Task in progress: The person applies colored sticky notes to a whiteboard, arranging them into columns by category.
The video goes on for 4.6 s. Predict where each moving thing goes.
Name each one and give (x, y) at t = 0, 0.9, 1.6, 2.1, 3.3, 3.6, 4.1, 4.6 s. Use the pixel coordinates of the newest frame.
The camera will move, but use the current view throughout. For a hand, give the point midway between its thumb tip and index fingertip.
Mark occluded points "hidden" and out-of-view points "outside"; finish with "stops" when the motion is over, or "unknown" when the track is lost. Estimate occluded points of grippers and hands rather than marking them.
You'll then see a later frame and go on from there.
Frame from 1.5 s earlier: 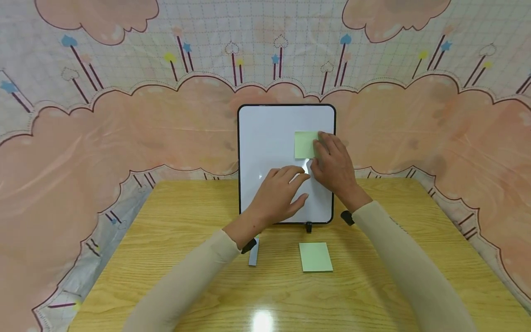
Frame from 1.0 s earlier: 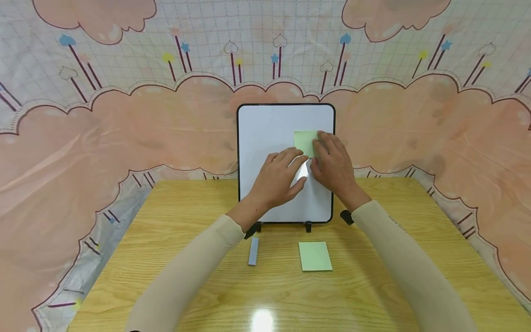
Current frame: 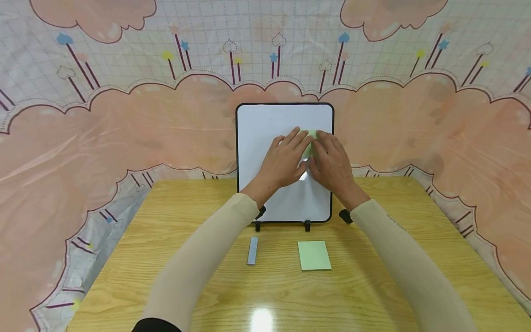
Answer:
left hand: (303, 149) (305, 147) (297, 147) (292, 147) (289, 154) (289, 156) (289, 159) (288, 169)

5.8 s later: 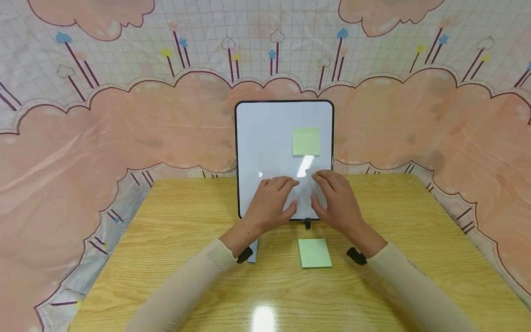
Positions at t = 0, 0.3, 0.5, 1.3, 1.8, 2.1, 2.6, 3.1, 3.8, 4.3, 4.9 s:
left hand: (291, 192) (293, 199) (292, 203) (293, 216) (295, 225) (296, 232) (299, 240) (301, 245) (301, 251) stops
right hand: (307, 186) (307, 191) (307, 194) (306, 205) (305, 213) (304, 221) (304, 229) (305, 238) (306, 249) (307, 254) (307, 254)

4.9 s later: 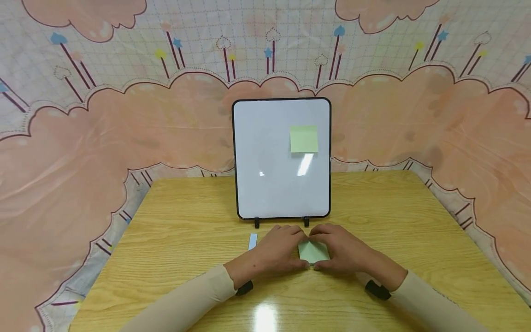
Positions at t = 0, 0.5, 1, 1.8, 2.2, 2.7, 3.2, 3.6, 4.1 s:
light green sticky note: (313, 250) (313, 247) (313, 245) (313, 243) (313, 244) (313, 243) (313, 241) stops
left hand: (302, 251) (302, 250) (303, 248) (311, 273) (309, 276) (305, 269) stops

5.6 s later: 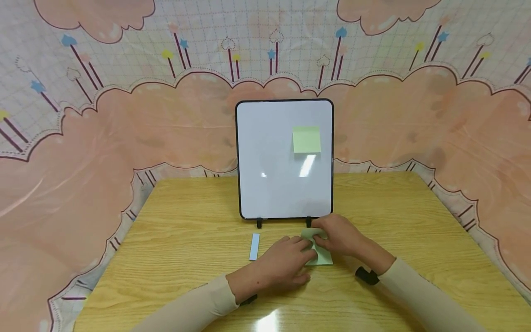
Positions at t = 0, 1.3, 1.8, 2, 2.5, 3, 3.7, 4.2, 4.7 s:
light green sticky note: (314, 232) (312, 219) (310, 217) (310, 214) (309, 206) (310, 201) (308, 195) (308, 189) (307, 185)
right hand: (310, 238) (308, 224) (307, 221) (307, 217) (308, 209) (308, 203) (306, 197) (305, 190) (304, 186)

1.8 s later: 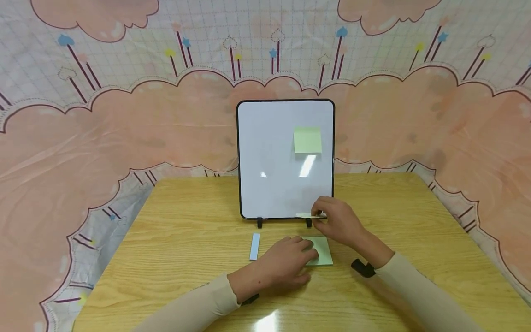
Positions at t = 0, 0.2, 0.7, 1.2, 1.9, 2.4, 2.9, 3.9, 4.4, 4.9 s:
light green sticky note: (311, 216) (311, 213) (311, 205) (311, 199) (309, 194) (309, 188) (308, 184) (308, 179) stops
right hand: (308, 219) (308, 216) (309, 208) (309, 202) (307, 196) (306, 189) (305, 185) (306, 179) stops

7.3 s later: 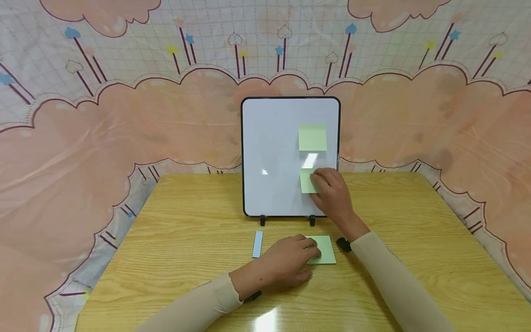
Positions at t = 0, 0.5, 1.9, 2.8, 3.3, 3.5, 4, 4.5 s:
right hand: (307, 183) (303, 188) (305, 191) (307, 193) stops

